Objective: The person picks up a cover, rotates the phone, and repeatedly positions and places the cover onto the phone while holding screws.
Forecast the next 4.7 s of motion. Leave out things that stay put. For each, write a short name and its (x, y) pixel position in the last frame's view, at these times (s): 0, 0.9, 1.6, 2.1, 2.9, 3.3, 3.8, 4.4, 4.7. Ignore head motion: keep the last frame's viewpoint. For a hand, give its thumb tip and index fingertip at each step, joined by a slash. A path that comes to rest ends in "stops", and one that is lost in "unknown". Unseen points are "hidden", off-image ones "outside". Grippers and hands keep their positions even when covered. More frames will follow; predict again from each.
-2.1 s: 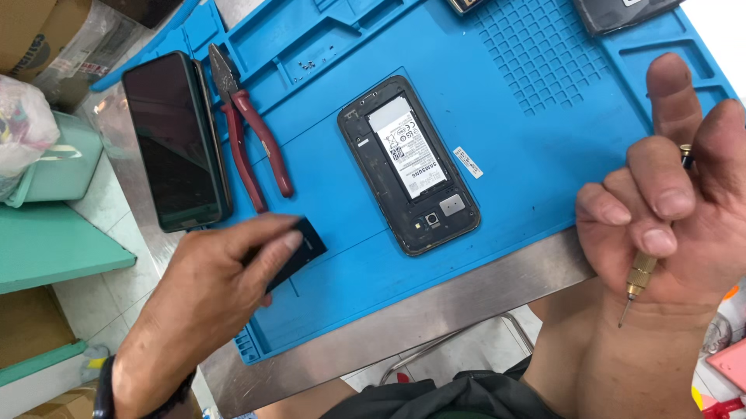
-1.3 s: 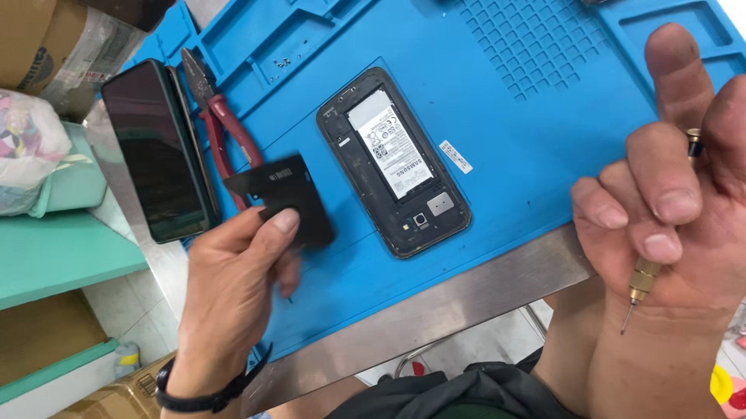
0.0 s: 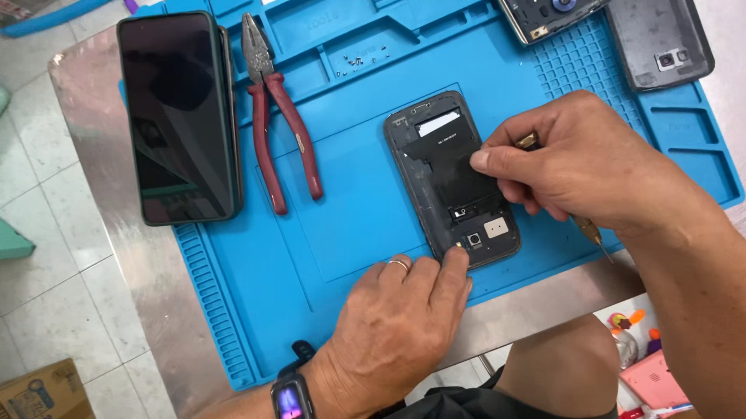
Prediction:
thin black cover sheet: (452, 166) (454, 178) (452, 180) (459, 180) stops
gold precision screwdriver: (562, 192) (561, 195) (560, 199) (559, 201) (525, 163) (527, 161) (538, 154) (534, 156) (538, 148)
left hand: (471, 277)/(459, 250) (469, 279)/(458, 251) (470, 283)/(460, 252) (424, 258)/(416, 231) (388, 240)/(436, 212) (386, 242)/(435, 212) (426, 233)/(449, 211) (432, 250)/(472, 215) (432, 249)/(472, 213)
right hand: (475, 154)/(486, 190) (475, 170)/(507, 204) (476, 169)/(501, 203) (486, 172)/(507, 207) (489, 175)/(520, 210) (480, 174)/(528, 201) (493, 177)/(519, 201) (486, 171)/(526, 202) (477, 158)/(546, 196)

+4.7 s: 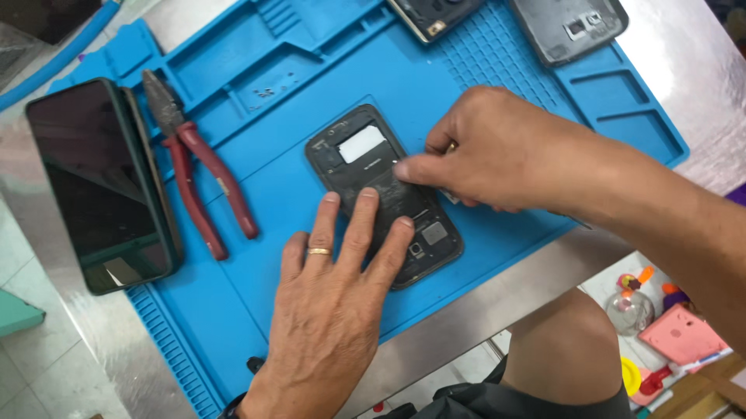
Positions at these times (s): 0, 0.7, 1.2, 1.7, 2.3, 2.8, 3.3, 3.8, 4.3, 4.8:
thin black cover sheet: (385, 194) (383, 196) (388, 192) (390, 192) (389, 200) (385, 202) (386, 203) (388, 205) (388, 207) (385, 212)
gold precision screwdriver: (451, 148) (448, 158) (455, 156) (456, 157) (455, 158) (455, 158) (454, 158) (455, 159) (454, 164) (451, 168)
left hand: (371, 267)/(405, 223) (379, 274)/(402, 225) (387, 283)/(406, 227) (391, 282)/(404, 227) (395, 279)/(404, 234) (395, 282)/(404, 235) (396, 281)/(404, 238) (396, 280)/(402, 239) (391, 282)/(404, 240) (395, 287)/(407, 243)
right hand: (398, 167)/(465, 196) (402, 172)/(461, 198) (407, 170)/(463, 206) (397, 182)/(454, 211) (408, 191)/(444, 209) (405, 194)/(444, 208) (405, 194)/(444, 208) (405, 197)/(448, 206) (405, 200)/(450, 206) (401, 209)/(454, 205)

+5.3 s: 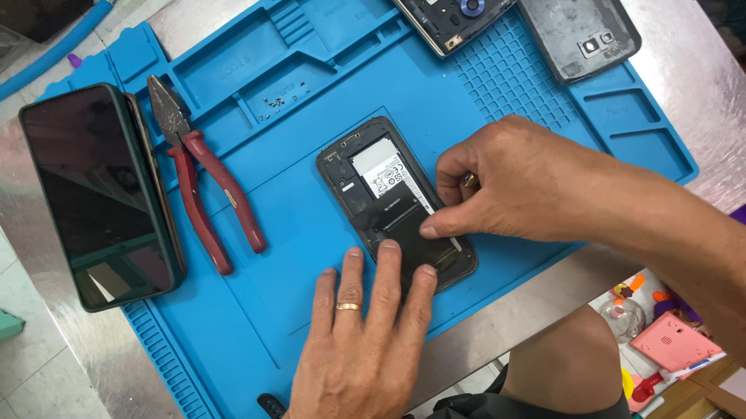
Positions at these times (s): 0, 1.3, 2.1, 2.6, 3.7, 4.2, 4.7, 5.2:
thin black cover sheet: (406, 235) (417, 237) (402, 204) (398, 198) (407, 216) stops
gold precision screwdriver: (470, 182) (477, 179) (466, 168) (463, 166) (469, 173) (470, 176) (467, 176) (463, 175)
left hand: (422, 309)/(428, 271) (426, 316)/(433, 279) (437, 319)/(439, 277) (433, 319)/(426, 256) (421, 319)/(433, 271) (323, 283)/(344, 238) (333, 275)/(377, 231) (349, 276)/(379, 224)
right hand: (425, 232)/(466, 227) (429, 218)/(474, 237) (415, 183)/(469, 220) (411, 181)/(465, 215) (421, 203)/(475, 219) (423, 206)/(475, 223) (423, 203)/(480, 218) (423, 203)/(467, 218)

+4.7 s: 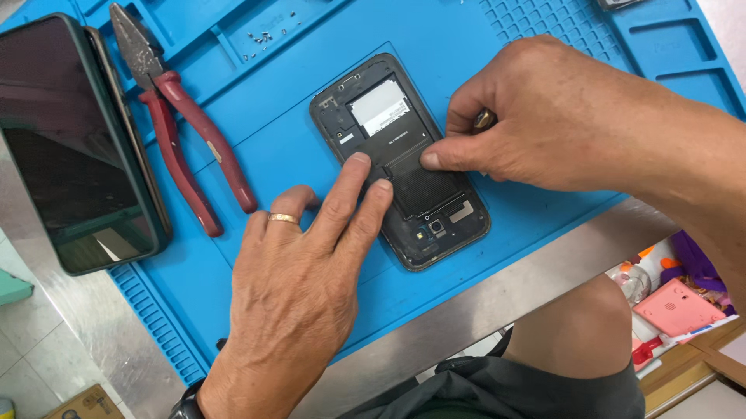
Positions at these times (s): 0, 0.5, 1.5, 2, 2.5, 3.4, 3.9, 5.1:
gold precision screwdriver: (484, 121) (480, 121) (480, 119) (481, 118) (483, 116) (484, 113) (484, 114) (500, 112)
left hand: (330, 235)/(379, 186) (347, 235)/(381, 178) (353, 234)/(396, 186) (353, 236)/(397, 186) (361, 238)/(400, 185) (362, 241)/(395, 180) (355, 238)/(392, 177) (344, 226)/(376, 169)
right hand: (431, 155)/(497, 171) (431, 154)/(481, 171) (440, 165)/(498, 177) (440, 158)/(502, 173) (433, 156)/(500, 177) (437, 162)/(475, 176) (433, 159)/(479, 180) (447, 157)/(479, 181)

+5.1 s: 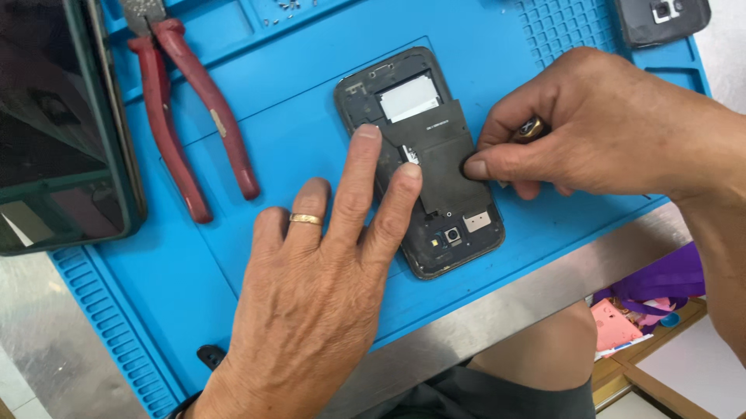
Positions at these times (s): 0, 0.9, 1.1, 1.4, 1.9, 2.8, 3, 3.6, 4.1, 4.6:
gold precision screwdriver: (532, 129) (560, 119) (554, 119) (559, 119) (547, 129) (536, 137) (531, 142) (532, 142) (529, 154) (524, 160)
left hand: (370, 226)/(413, 168) (371, 228)/(388, 163) (365, 226)/(414, 172) (360, 229)/(413, 171) (361, 239)/(416, 187) (371, 244)/(413, 175) (383, 249)/(422, 186) (373, 246)/(425, 191) (384, 261)/(430, 196) (426, 271)/(446, 224)
right hand: (470, 166)/(499, 194) (486, 154)/(488, 176) (482, 153)/(489, 181) (485, 151)/(489, 174) (475, 165)/(480, 188) (462, 161)/(475, 166) (458, 164)/(476, 175) (461, 177)/(482, 185) (463, 187)/(503, 205) (462, 188)/(503, 208)

